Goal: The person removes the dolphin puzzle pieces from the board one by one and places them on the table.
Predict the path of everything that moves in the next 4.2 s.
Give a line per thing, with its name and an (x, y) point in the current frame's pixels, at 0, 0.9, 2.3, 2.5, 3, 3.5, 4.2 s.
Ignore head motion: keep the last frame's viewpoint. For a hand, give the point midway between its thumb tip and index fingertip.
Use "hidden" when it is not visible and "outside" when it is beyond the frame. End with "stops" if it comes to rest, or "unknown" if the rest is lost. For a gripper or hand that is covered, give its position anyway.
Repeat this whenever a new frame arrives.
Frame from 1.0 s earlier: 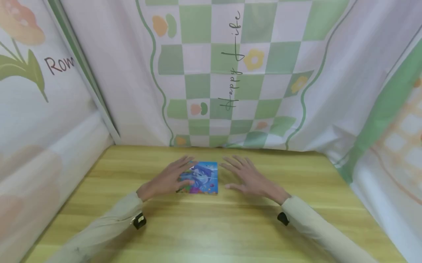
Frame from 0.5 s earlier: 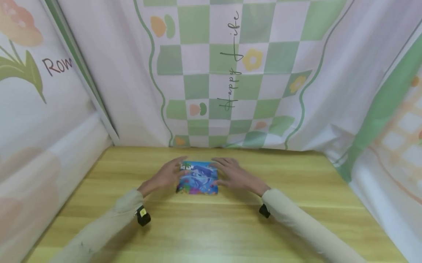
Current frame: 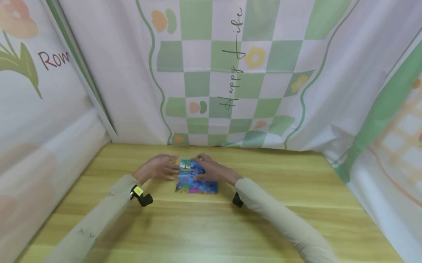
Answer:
left hand: (185, 159) (194, 163) (194, 167) stops

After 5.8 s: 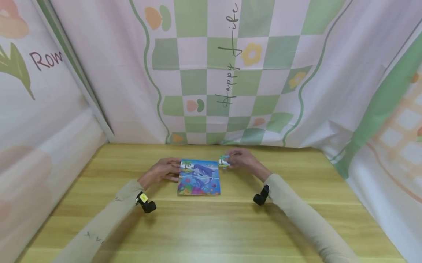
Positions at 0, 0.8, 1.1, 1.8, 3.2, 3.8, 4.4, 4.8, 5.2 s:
right hand: (236, 157) (238, 162) (236, 164) (235, 163) (211, 165) (206, 169) stops

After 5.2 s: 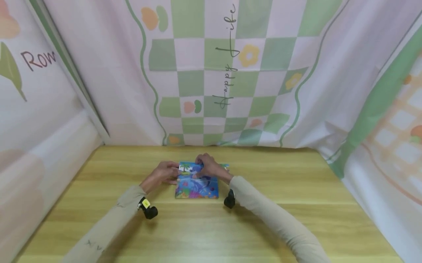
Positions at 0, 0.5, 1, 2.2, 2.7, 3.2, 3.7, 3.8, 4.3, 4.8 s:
blue and purple dolphin puzzle piece: (197, 167) (197, 167) (198, 167) (206, 163) (217, 162) (234, 162) (239, 164) stops
right hand: (203, 171) (206, 166) (208, 167) (216, 160) (230, 160) (247, 159) (252, 162) (253, 163) (251, 164) (250, 166)

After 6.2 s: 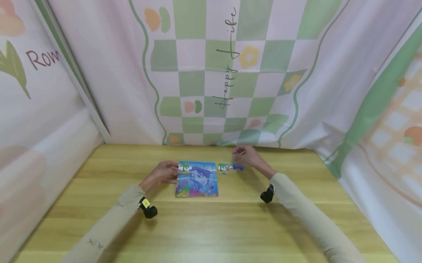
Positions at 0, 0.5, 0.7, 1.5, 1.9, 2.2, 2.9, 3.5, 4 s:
right hand: (242, 156) (227, 161) (220, 163) (213, 169) (214, 172) (215, 172) (215, 172) (215, 171) (216, 164)

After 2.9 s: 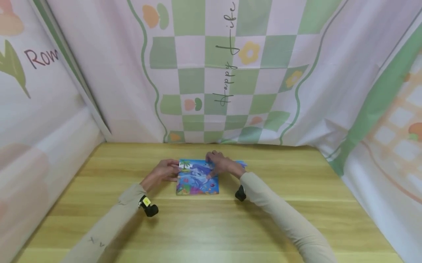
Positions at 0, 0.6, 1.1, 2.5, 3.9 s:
light blue corner puzzle piece: (210, 165) (210, 165) (211, 164) (219, 159) (256, 163)
right hand: (215, 170) (215, 169) (217, 162) (230, 157) (268, 160)

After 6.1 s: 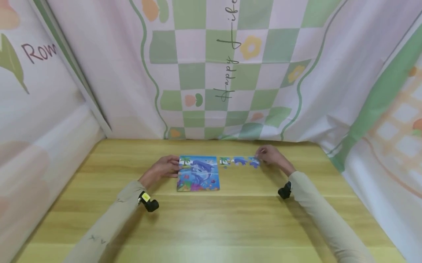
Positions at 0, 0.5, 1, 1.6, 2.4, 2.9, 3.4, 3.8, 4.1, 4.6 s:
right hand: (265, 156) (259, 153) (237, 152) (213, 162) (196, 173) (195, 172) (197, 169) stops

